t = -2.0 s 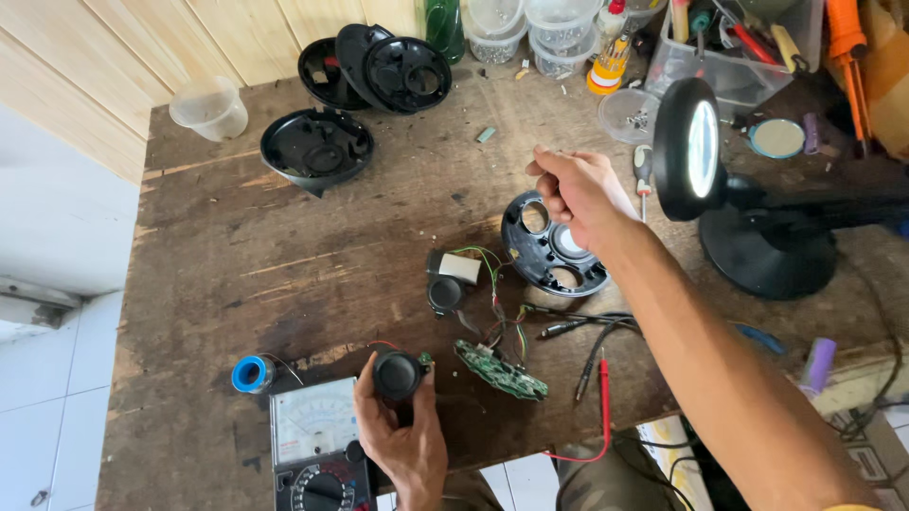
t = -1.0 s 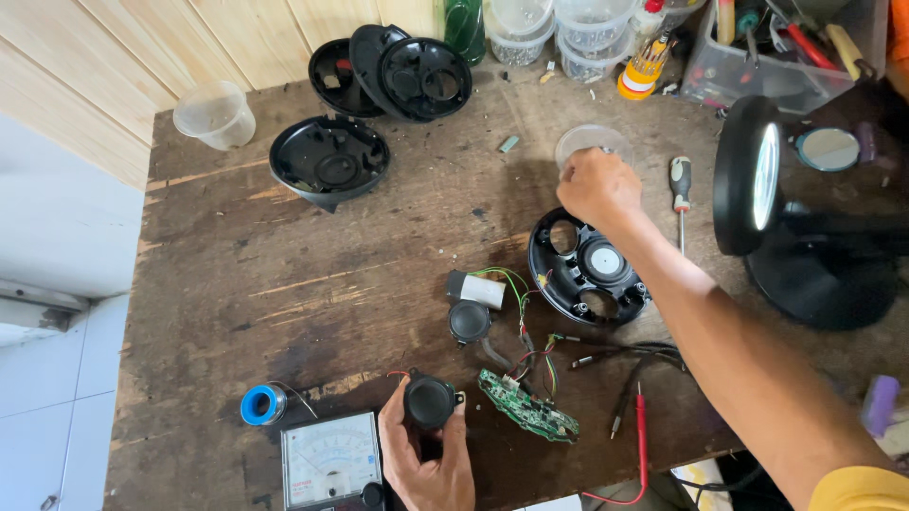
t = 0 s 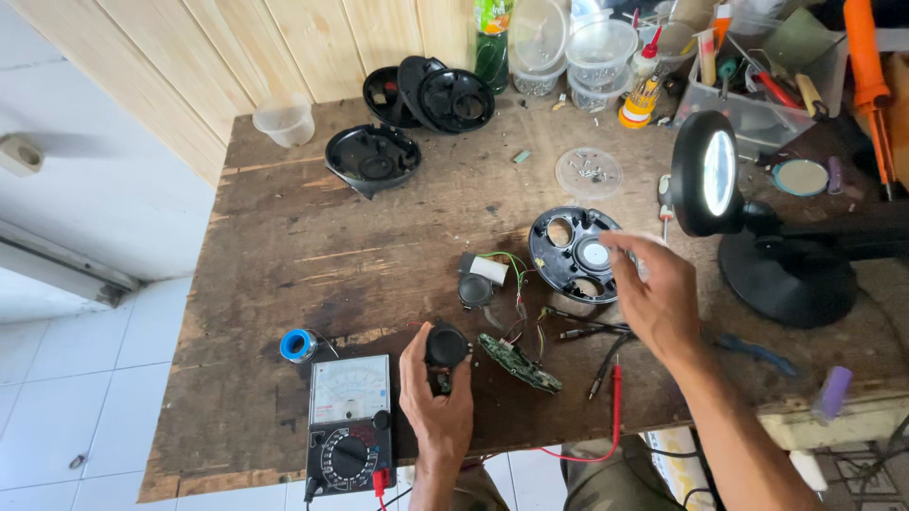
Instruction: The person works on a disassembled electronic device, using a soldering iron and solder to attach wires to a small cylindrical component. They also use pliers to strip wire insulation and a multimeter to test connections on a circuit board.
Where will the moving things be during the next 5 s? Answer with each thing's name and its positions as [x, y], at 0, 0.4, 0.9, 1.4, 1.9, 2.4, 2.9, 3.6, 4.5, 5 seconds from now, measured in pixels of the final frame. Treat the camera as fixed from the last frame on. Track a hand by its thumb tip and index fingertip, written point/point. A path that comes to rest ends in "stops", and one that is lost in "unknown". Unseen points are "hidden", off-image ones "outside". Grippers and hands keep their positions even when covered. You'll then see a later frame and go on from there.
small round speaker driver with sleeved wire: [446, 348] [493, 355] [488, 370] [497, 414] [498, 421] [504, 426] [494, 429] [492, 436] [525, 441] [509, 443]
left hand: [462, 357]/[427, 330] [515, 372]/[487, 337] [513, 379]/[478, 360] [531, 418]/[498, 396] [520, 430]/[492, 394] [516, 437]/[498, 395] [508, 437]/[471, 397] [513, 464]/[467, 405] [538, 475]/[506, 400] [497, 473]/[482, 390]
right hand: [611, 256]/[602, 238] [539, 412]/[524, 367] [559, 432]/[547, 410] [571, 402]/[567, 388] [569, 397]/[558, 384] [521, 412]/[519, 417] [519, 427]/[509, 416] [529, 427]/[515, 419] [548, 411]/[538, 413] [561, 441]/[547, 430]

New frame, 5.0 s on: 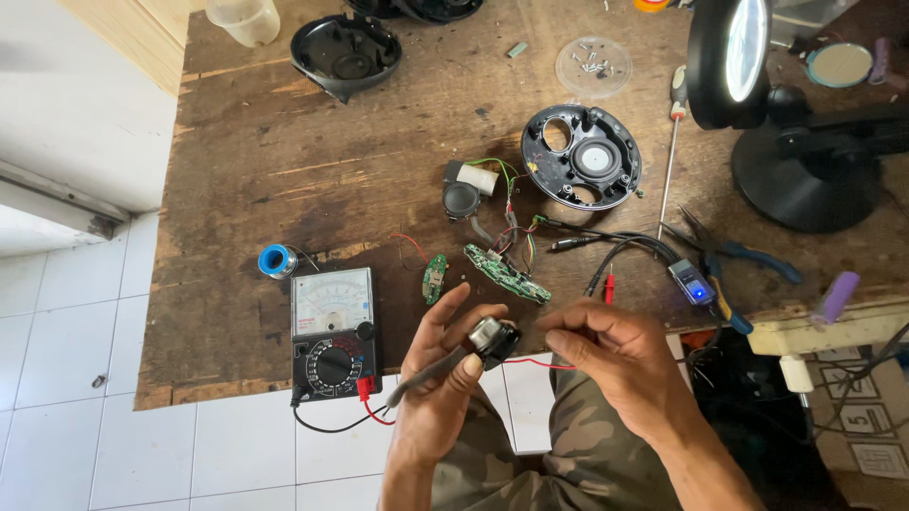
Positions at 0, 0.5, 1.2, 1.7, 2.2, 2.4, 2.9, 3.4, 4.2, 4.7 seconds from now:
small round speaker driver with sleeved wire: [493, 339] [511, 340] [469, 317] [477, 318] [452, 301] [457, 305] [465, 304] [460, 297] [454, 310] [447, 320]
blue and yellow needle-nose pliers: [710, 251] [710, 251] [710, 251] [710, 251] [710, 251] [710, 251] [710, 251] [710, 251] [737, 269] [752, 279]
black speaker housing with silver centre: [581, 158] [581, 158] [581, 158] [581, 158] [581, 158] [581, 158] [581, 158] [581, 158] [598, 154] [607, 157]
left hand: [477, 364]/[467, 290] [509, 359]/[490, 295] [445, 321]/[460, 296] [476, 326]/[473, 295] [468, 303]/[458, 279] [479, 302]/[469, 281] [452, 302]/[467, 283] [458, 312]/[450, 271] [445, 322]/[445, 292] [420, 309]/[451, 294]
right hand: [548, 340]/[534, 330] [535, 339]/[543, 352] [621, 265]/[613, 257] [632, 256]/[630, 242] [635, 248]/[626, 243] [646, 166]/[643, 159] [634, 84]/[627, 80] [677, 187]/[677, 173] [676, 163]/[651, 157] [710, 259]/[730, 217]

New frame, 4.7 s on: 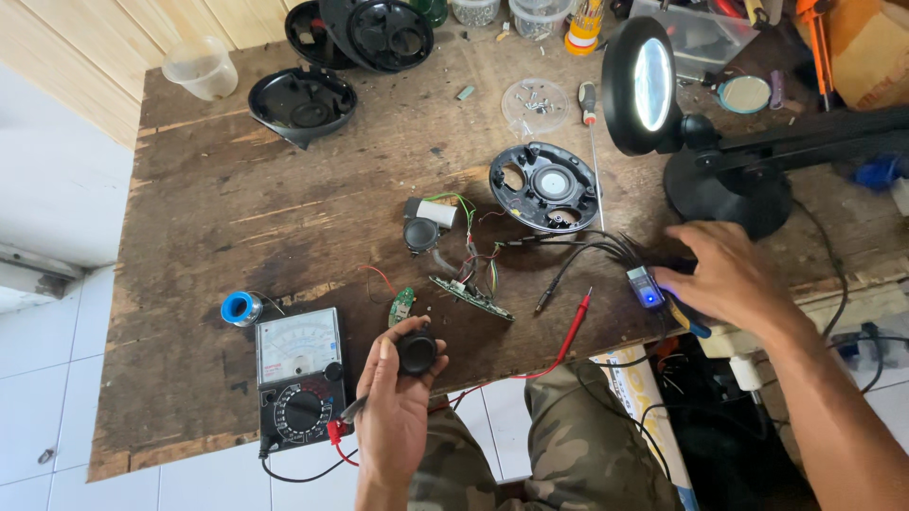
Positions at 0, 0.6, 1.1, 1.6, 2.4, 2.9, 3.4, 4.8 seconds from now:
small round speaker driver with sleeved wire: [413, 353] [414, 345] [446, 355] [453, 362] [455, 372] [455, 367] [452, 363] [459, 370]
blue and yellow needle-nose pliers: [680, 291] [709, 245] [602, 356] [522, 436] [533, 429] [531, 430] [534, 445] [534, 444]
left hand: [386, 345]/[416, 327] [391, 348]/[408, 322] [465, 376]/[446, 332] [464, 383]/[450, 337] [464, 378]/[462, 349] [463, 377]/[460, 342] [454, 391]/[453, 339] [435, 405]/[470, 349]
right hand: [654, 274]/[668, 234] [705, 244]/[711, 210] [616, 386]/[581, 318] [532, 469]/[491, 408] [552, 454]/[505, 410] [546, 457]/[503, 408] [553, 473]/[496, 427] [552, 477]/[498, 431]

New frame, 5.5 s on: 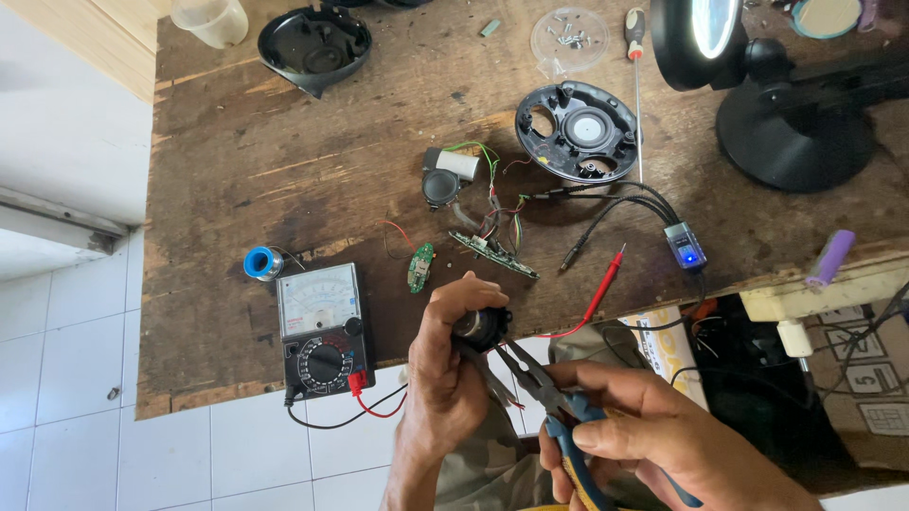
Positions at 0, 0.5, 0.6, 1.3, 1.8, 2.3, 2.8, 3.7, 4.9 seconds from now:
small round speaker driver with sleeved wire: [480, 326] [490, 329] [489, 329] [426, 289] [416, 278] [420, 276] [427, 277] [409, 279] [516, 309]
blue and yellow needle-nose pliers: [557, 403] [559, 402] [560, 404] [745, 213] [721, 174] [712, 183] stops
small green circuit board with red wire: [419, 267] [419, 267] [419, 267] [419, 267] [413, 246] [413, 251] [407, 252] [416, 258] [416, 258]
left hand: [452, 369]/[494, 305] [462, 367]/[507, 309] [462, 373]/[506, 309] [428, 324]/[430, 266] [435, 289]/[398, 261] [440, 290]/[398, 265] [451, 296]/[403, 264] [437, 291]/[405, 271] [502, 326]/[508, 288]
right hand: [578, 433]/[528, 385] [574, 430]/[517, 400] [571, 433]/[518, 402] [731, 238]/[716, 181] [691, 193]/[714, 160] [650, 166]/[659, 177] [609, 139]/[609, 140] [585, 225]/[581, 210] [507, 353]/[507, 272]

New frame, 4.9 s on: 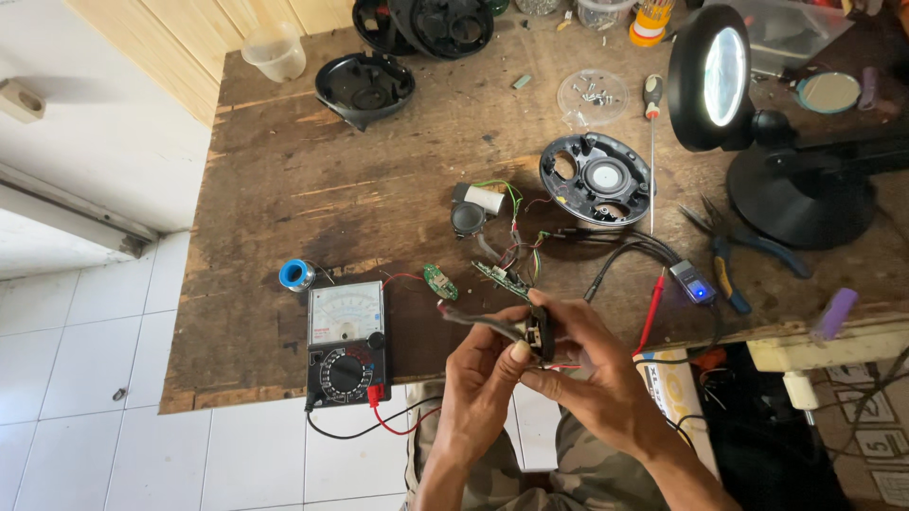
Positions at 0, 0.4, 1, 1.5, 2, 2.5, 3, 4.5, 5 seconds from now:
small round speaker driver with sleeved wire: [537, 334] [526, 332] [452, 313] [505, 313] [541, 296] [536, 298] [531, 299] stops
long green circuit board with wires: [507, 282] [507, 282] [514, 285] [512, 225] [516, 232] stops
left hand: [525, 347]/[530, 313] [523, 349]/[520, 315] [432, 323]/[450, 309] [521, 327]/[504, 299] [555, 310]/[547, 280] [548, 309]/[538, 282] [544, 311]/[535, 281] [556, 307]/[563, 306] [563, 309]/[564, 307]
right hand: [525, 375]/[530, 299] [534, 372]/[528, 301] [544, 316]/[543, 292] [555, 249]/[551, 224] [600, 275]/[588, 257] [591, 275]/[586, 268] [593, 278]/[600, 272] [570, 313]/[568, 316] [573, 307]/[572, 308]

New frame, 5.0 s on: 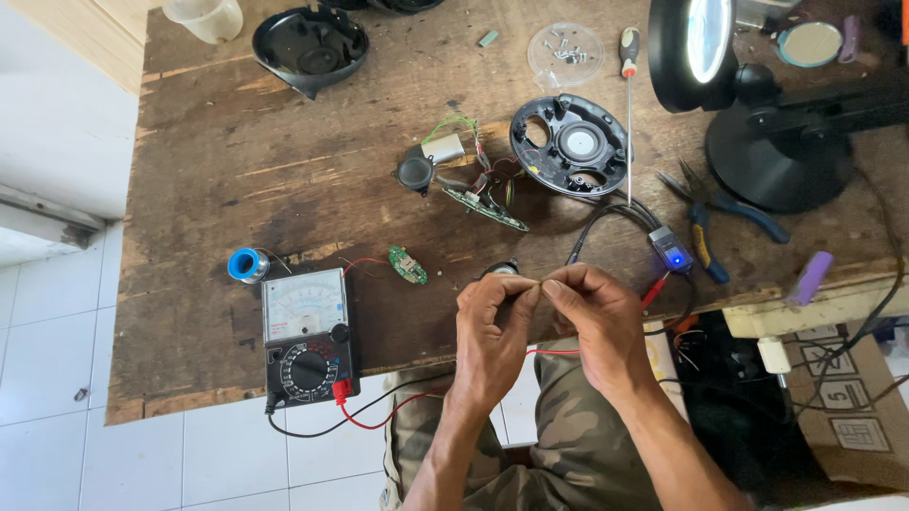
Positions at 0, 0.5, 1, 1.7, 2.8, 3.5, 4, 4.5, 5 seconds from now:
small round speaker driver with sleeved wire: [501, 273] [502, 271] [503, 269] [506, 274] [504, 277] [505, 276] [495, 274] [505, 286] [502, 293]
orange soldering iron: hidden hidden hidden hidden hidden outside outside [773, 279] [658, 302]
left hand: [536, 290]/[538, 288] [535, 292]/[537, 282] [538, 290]/[540, 281] [525, 286]/[528, 283] [537, 294]/[544, 298] [532, 297]/[537, 298] [506, 284]/[511, 289] [528, 274]/[526, 278] [522, 274]/[522, 280]
right hand: [548, 286]/[546, 286] [546, 287]/[541, 280] [547, 290]/[546, 282] [562, 279]/[551, 302] [550, 279]/[552, 287] [877, 228]/[897, 216] unknown

